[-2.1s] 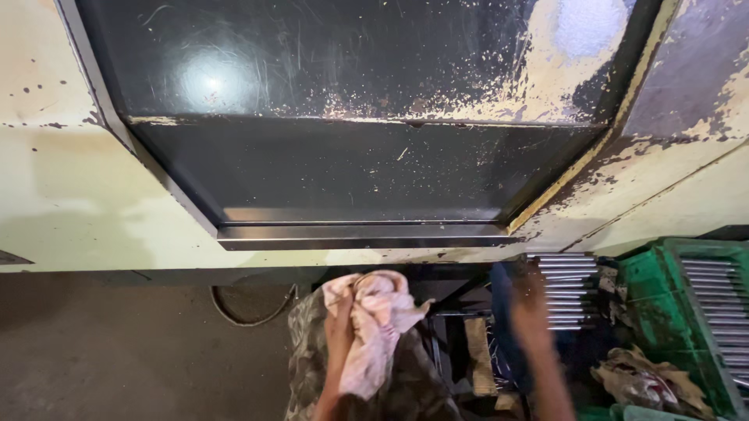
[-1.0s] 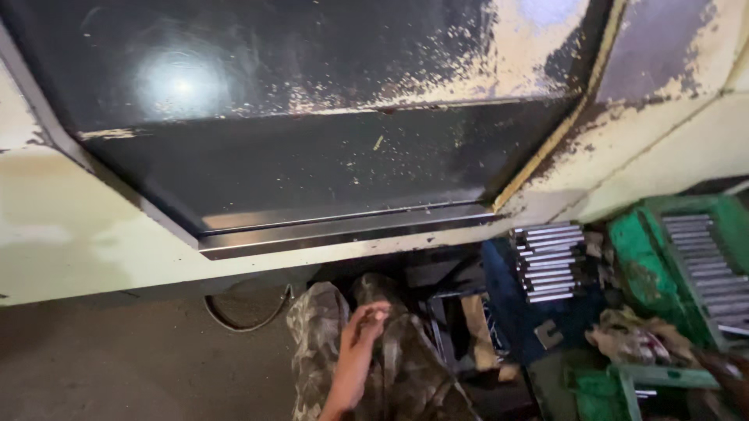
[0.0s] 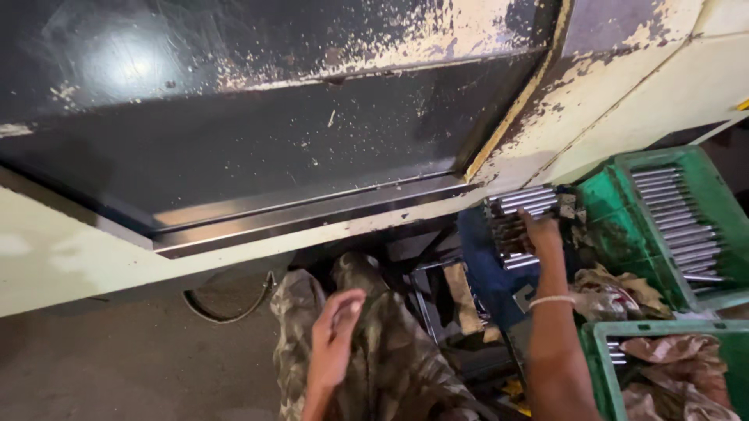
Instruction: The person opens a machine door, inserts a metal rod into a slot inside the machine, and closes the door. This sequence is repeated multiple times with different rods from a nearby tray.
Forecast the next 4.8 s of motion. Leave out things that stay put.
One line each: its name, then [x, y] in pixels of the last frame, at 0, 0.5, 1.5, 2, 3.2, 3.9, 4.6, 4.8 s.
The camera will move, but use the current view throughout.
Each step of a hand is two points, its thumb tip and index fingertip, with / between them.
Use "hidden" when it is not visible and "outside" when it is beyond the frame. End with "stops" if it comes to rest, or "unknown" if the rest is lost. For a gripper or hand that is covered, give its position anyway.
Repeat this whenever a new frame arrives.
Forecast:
left hand: [353, 306]/[359, 295] [356, 294]/[331, 262] [331, 316]/[326, 276] [305, 299]/[293, 277] outside outside outside outside
right hand: [521, 211]/[527, 233] [511, 218]/[515, 237] [522, 222]/[534, 235] [527, 261]/[531, 259] [461, 277]/[466, 266] [454, 288]/[463, 272] stops

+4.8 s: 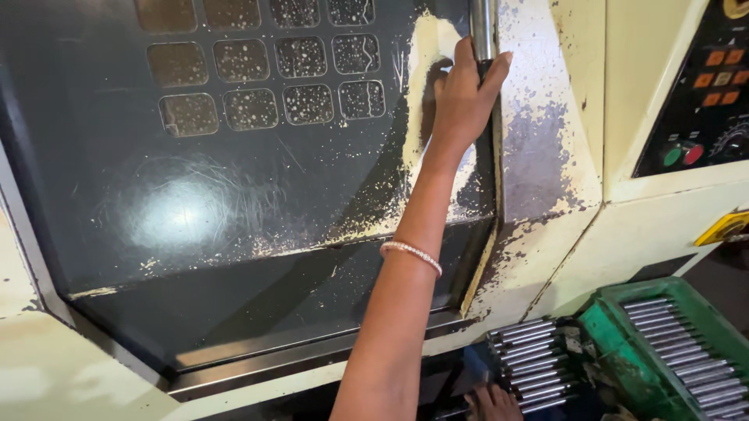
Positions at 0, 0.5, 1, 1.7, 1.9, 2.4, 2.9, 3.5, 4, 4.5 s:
left hand: [510, 60]/[480, 42] [503, 60]/[478, 53] [504, 62]/[477, 48] [504, 63]/[473, 45] [512, 75]/[478, 45] [465, 57]/[470, 27] [482, 82]/[462, 30] [457, 99]/[456, 44] [465, 95]/[456, 51] [469, 91]/[456, 59]

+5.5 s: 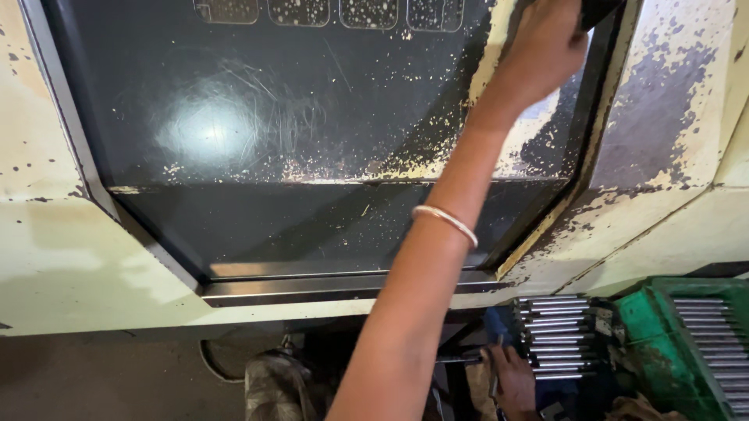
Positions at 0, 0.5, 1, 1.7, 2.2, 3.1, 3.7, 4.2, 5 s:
left hand: [582, 31]/outside [576, 30]/[583, 6] [577, 27]/[588, 5] [591, 34]/outside [562, 44]/[581, 9] unknown

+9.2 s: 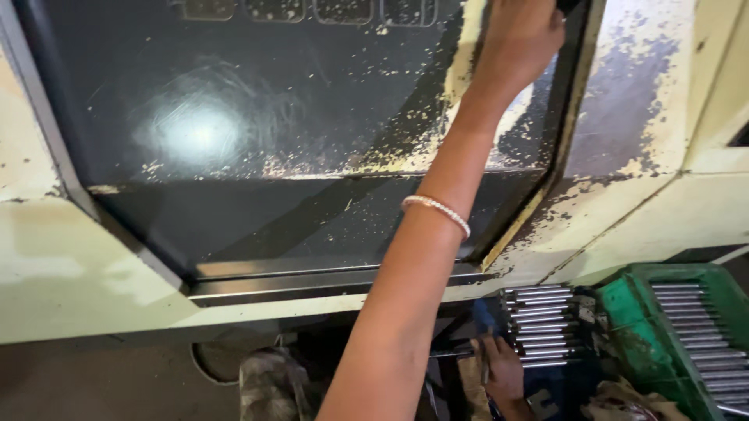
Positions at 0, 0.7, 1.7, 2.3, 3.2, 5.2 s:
left hand: [554, 15]/outside [556, 11]/outside [548, 14]/outside [524, 38]/outside [530, 34]/outside unknown
right hand: [475, 349]/[481, 338] [479, 350]/[488, 338] [481, 348]/[490, 338] [482, 348]/[490, 340] [483, 344]/[491, 339] [487, 361]/[489, 341]

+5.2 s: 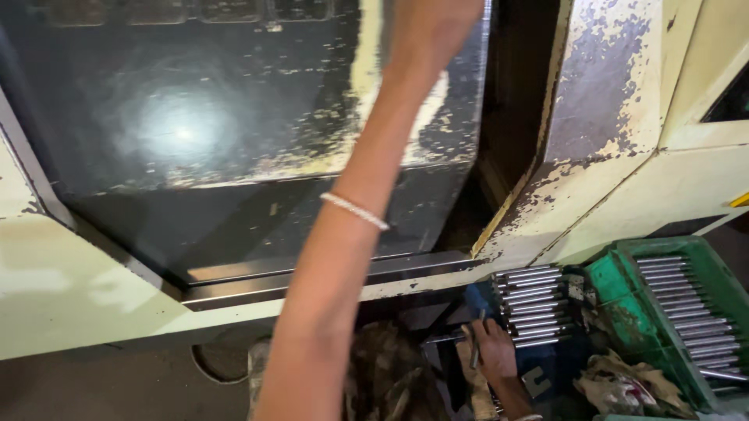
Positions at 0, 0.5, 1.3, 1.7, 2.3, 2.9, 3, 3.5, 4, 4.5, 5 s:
dark sliding machine door: hidden [156, 142] [107, 147] [125, 126] [141, 122] [149, 125] [149, 127] [156, 124] [155, 121] [162, 128] [162, 125]
shiny steel rod: [476, 340] [476, 343] [341, 214] [266, 37] [288, 12] [292, 15] [291, 3] outside outside outside outside
right hand: [474, 347]/[474, 327] [469, 337]/[471, 323] [356, 185]/[332, 204] [261, 30]/[257, 35] outside/[276, 7] outside outside outside outside outside outside

